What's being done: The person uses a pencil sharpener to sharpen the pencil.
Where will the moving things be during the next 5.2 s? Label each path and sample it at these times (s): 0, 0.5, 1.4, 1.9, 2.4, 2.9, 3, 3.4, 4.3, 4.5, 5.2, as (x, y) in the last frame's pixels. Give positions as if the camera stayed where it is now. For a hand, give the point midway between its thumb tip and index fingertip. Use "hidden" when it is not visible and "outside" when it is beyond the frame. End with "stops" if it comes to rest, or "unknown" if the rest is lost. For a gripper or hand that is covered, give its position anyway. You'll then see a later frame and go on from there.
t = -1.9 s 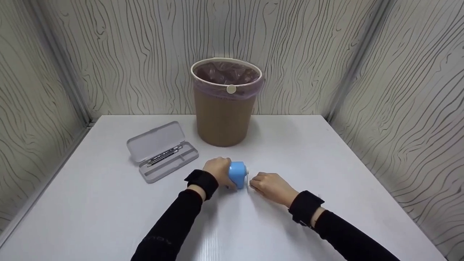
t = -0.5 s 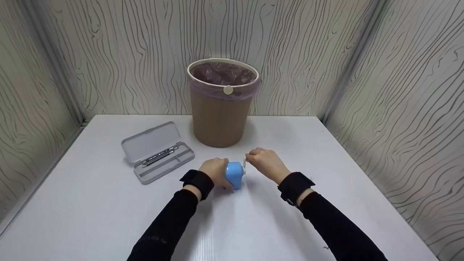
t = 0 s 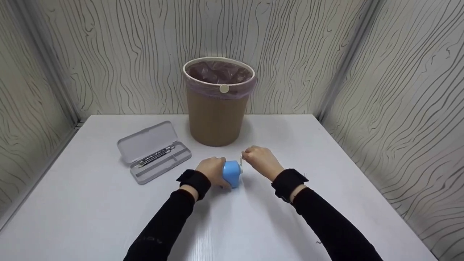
right hand: (249, 164) (247, 164) (248, 183) (251, 189) (252, 192) (253, 176) (252, 171) (250, 165) (247, 170) (247, 170) (250, 178)

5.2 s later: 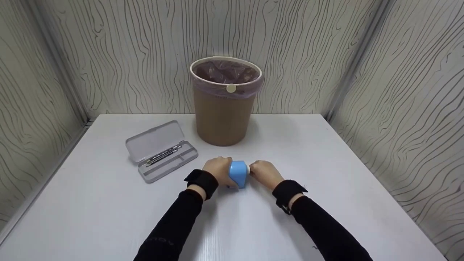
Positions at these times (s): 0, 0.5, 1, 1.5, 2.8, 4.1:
right hand: (256, 179) (256, 183) (259, 190) (259, 194) (257, 166) (256, 178)

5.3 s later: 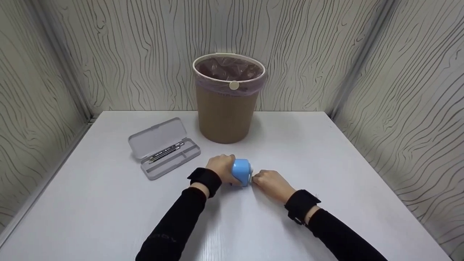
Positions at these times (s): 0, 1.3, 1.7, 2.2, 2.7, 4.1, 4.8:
right hand: (261, 189) (264, 182) (263, 168) (258, 162) (257, 171) (262, 189) (266, 193)

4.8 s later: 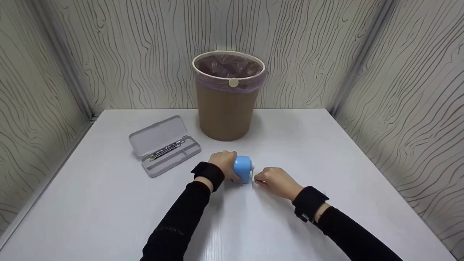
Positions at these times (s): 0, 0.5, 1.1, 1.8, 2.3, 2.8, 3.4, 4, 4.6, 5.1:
right hand: (266, 190) (266, 181) (263, 168) (259, 160) (259, 169) (260, 171) (261, 179) (262, 187) stops

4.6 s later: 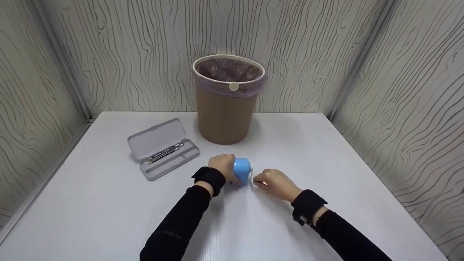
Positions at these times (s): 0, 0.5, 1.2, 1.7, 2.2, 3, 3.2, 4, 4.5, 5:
right hand: (262, 191) (262, 188) (262, 172) (260, 162) (257, 158) (258, 173) (258, 175) (260, 182) (260, 188) (262, 189)

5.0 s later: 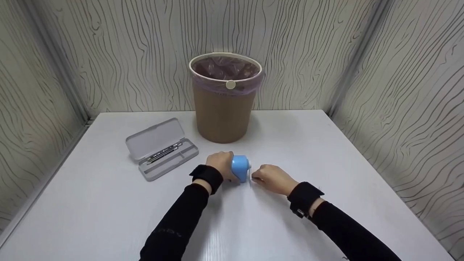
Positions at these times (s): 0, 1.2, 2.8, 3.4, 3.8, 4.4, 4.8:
right hand: (261, 187) (262, 168) unknown

